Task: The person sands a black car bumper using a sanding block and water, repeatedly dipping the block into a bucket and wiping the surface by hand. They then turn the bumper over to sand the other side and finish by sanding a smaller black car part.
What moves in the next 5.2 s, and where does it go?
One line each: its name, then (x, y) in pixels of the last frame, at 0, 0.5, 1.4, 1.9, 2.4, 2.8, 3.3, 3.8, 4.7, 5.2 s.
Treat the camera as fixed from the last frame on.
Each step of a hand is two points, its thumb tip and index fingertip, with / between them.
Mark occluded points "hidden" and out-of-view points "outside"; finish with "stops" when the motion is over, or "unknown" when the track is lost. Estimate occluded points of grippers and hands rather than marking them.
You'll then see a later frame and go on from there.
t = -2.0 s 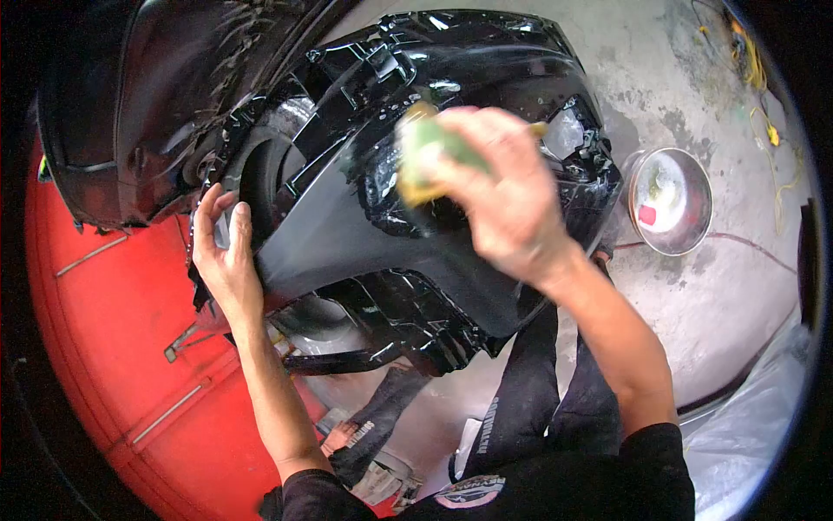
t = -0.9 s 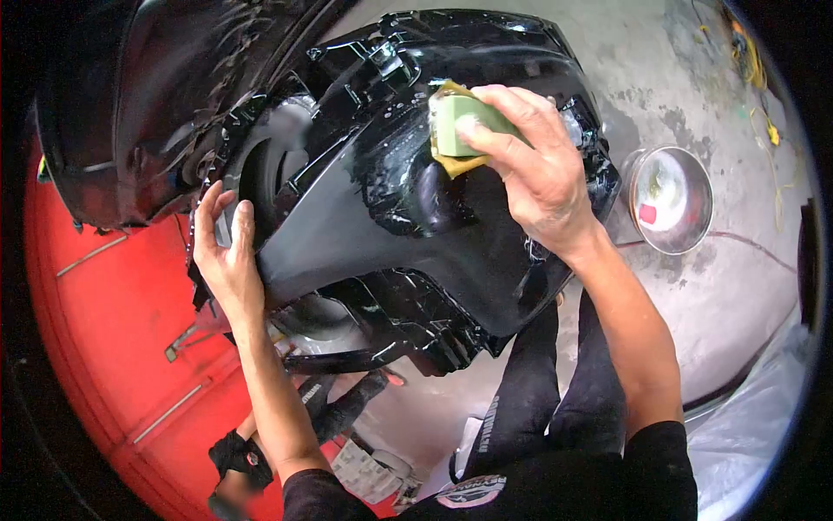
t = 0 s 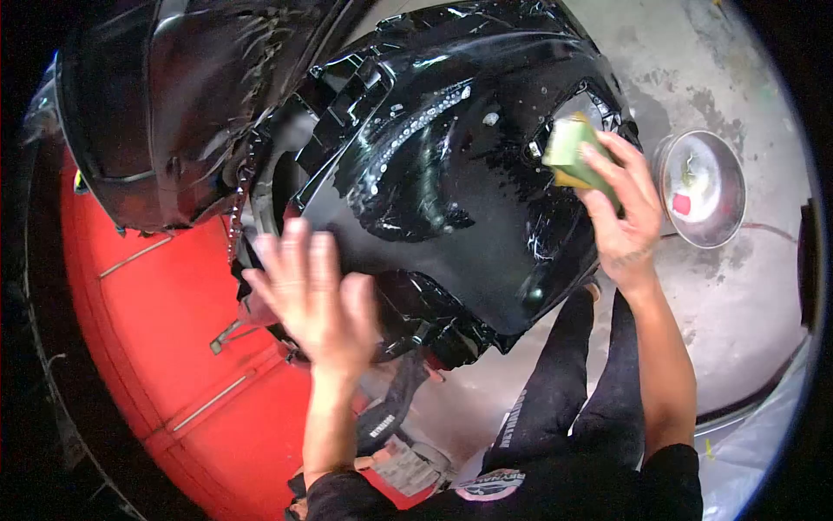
green sanding block with yellow sandpaper: (581, 156) (622, 216) (582, 224) (571, 228) (571, 227) (570, 224) (567, 224) (551, 217) (451, 206) (443, 206)
left hand: (359, 269)/(313, 231) (484, 205)/(412, 127) (418, 229)/(337, 171) (497, 211)/(444, 130) (460, 197)/(404, 131) (403, 223)/(356, 163) (437, 248)/(405, 192) (417, 236)/(390, 187) (295, 233)/(287, 205) (293, 232)/(284, 200)
right hand: (592, 186)/(585, 147) (622, 244)/(631, 209) (584, 252)/(586, 219) (572, 257)/(575, 224) (573, 255)/(572, 223) (572, 253)/(570, 221) (571, 253)/(568, 219) (559, 244)/(552, 215) (460, 234)/(450, 209) (459, 229)/(446, 208)

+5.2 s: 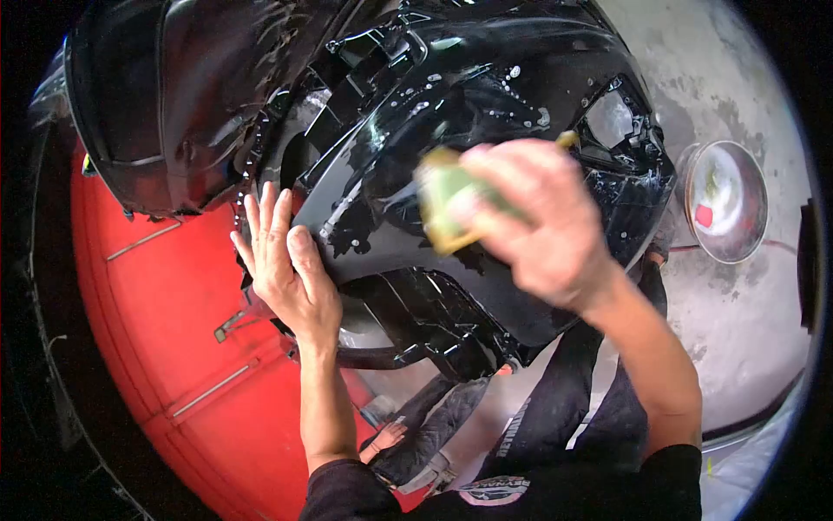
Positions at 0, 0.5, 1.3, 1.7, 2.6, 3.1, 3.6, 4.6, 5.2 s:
green sanding block with yellow sandpaper: (469, 198) (428, 228) (474, 198) (419, 233) (521, 166) (602, 171) (584, 184) (529, 106) (500, 91)
left hand: (293, 221)/(285, 184) (290, 226)/(285, 188) (292, 227)/(287, 188) (294, 225)/(287, 189) (344, 248)/(303, 203) (521, 258)/(455, 165) (463, 253)/(395, 175) (422, 246)/(347, 176) (410, 225)/(339, 156)
right hand: (485, 227)/(472, 201) (419, 272)/(405, 247) (479, 232)/(474, 200) (408, 282)/(397, 249) (535, 195)/(522, 164) (606, 201)/(612, 161) (596, 217)/(591, 176) (569, 148)/(525, 91) (549, 127)/(485, 76)

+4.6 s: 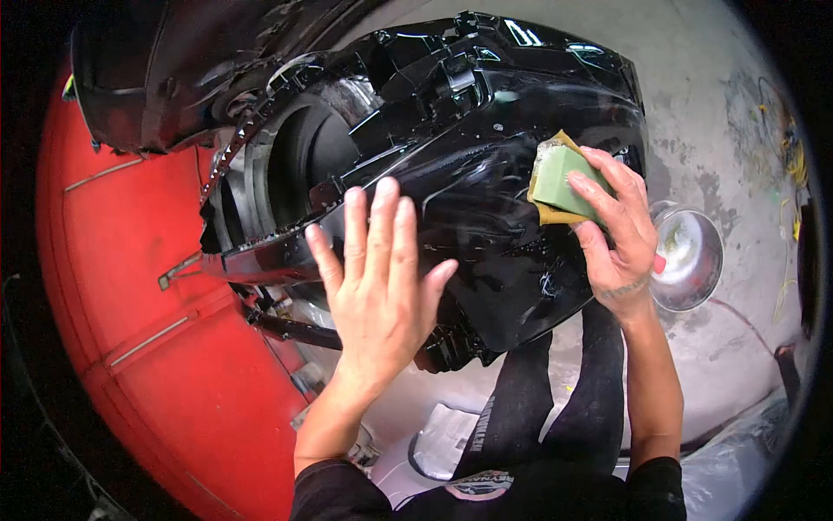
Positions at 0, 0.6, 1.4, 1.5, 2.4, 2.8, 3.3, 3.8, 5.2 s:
green sanding block with yellow sandpaper: (568, 181) (554, 166) (617, 186) (613, 189) (564, 190) (471, 198) (514, 170) (432, 202) (478, 179)
left hand: (441, 262)/(401, 192) (435, 243)/(398, 171) (551, 239)/(538, 156) (521, 245)/(505, 160) (434, 227)/(414, 168) (332, 225)/(310, 202) (321, 221)/(316, 210) (327, 220)/(319, 209) (322, 225)/(319, 211)
right hand: (583, 219)/(574, 175) (577, 203)/(554, 156) (628, 221)/(627, 179) (623, 224)/(621, 182) (577, 224)/(567, 183) (495, 228)/(461, 199) (528, 194)/(500, 168) (456, 234)/(420, 210) (505, 207)/(473, 179)

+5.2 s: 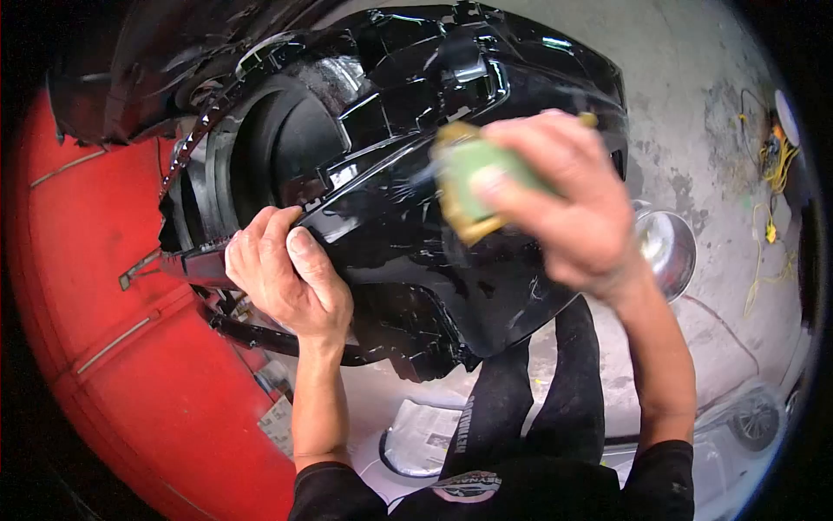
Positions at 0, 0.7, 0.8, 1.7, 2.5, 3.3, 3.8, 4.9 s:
green sanding block with yellow sandpaper: (492, 177) (497, 168) (454, 186) (475, 182) (492, 178) (435, 220) (541, 157) (621, 275)
left hand: (301, 225)/(296, 207) (293, 227)/(292, 204) (290, 225)/(291, 204) (292, 228)/(293, 207) (293, 228)/(294, 207) (294, 226)/(294, 206) (305, 242)/(276, 201) (499, 261)/(474, 168)
right hand: (520, 210)/(489, 178) (516, 195)/(486, 159) (483, 225)/(450, 191) (504, 213)/(469, 178) (516, 211)/(482, 178) (454, 256)/(414, 229) (561, 193)/(544, 157) (623, 301)/(631, 272)

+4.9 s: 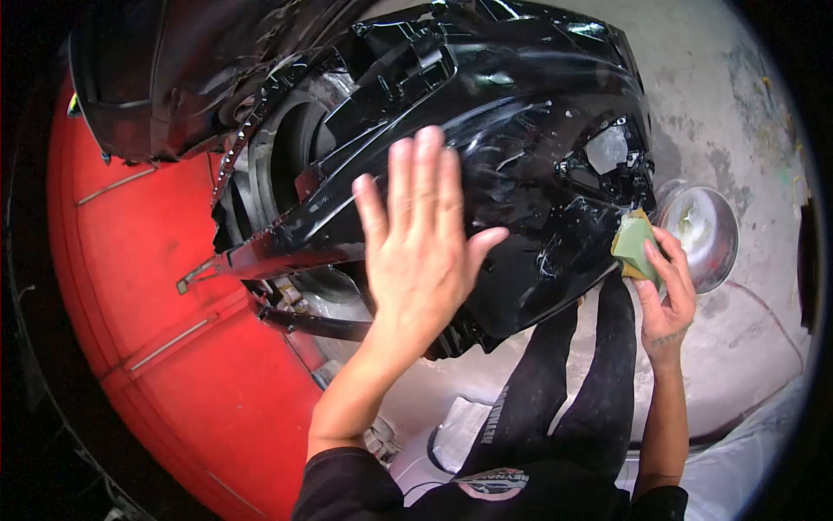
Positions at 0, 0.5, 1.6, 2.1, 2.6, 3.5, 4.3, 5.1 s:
green sanding block with yellow sandpaper: (636, 246) (628, 256) (533, 324) (457, 367) (407, 363) (279, 284) (245, 271) (259, 276)
left hand: (492, 233)/(440, 143) (509, 206)/(468, 123) (388, 287)/(311, 241) (362, 295)/(285, 255) (294, 275)/(242, 253) (248, 267)/(232, 247) (244, 256)/(232, 243) (240, 258)/(231, 240)
right hand: (641, 275)/(646, 242) (632, 287)/(636, 252) (538, 352)/(539, 321) (459, 389)/(462, 369) (415, 384)/(407, 365) (312, 299)/(266, 294) (269, 277)/(239, 281) (285, 288)/(250, 285)

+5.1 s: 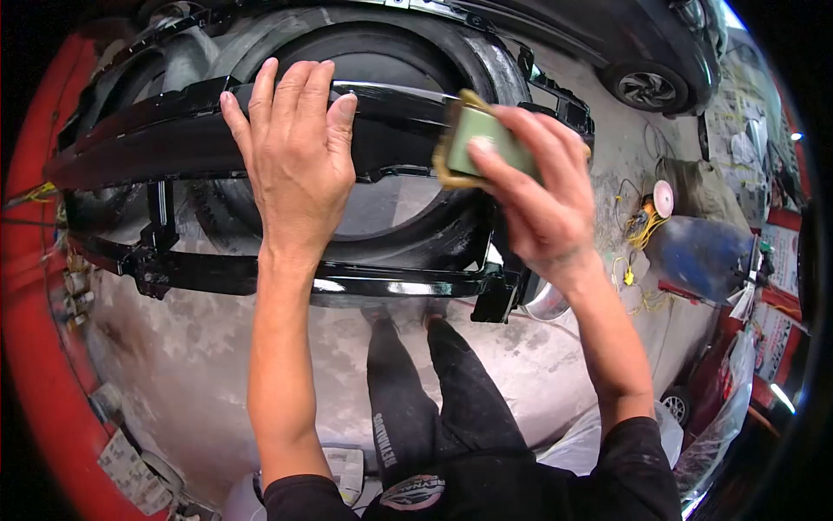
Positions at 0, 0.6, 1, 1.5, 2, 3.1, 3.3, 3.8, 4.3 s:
green sanding block with yellow sandpaper: (485, 145) (543, 130) (506, 130) (489, 118) (485, 109) (510, 124) (483, 117) (465, 114) (502, 126)
right hand: (501, 182)/(473, 144) (551, 166)/(539, 128) (520, 162)/(494, 127) (508, 153)/(477, 116) (499, 147)/(467, 111) (520, 155)/(492, 120) (507, 151)/(471, 115) (491, 152)/(451, 114) (513, 159)/(485, 121)

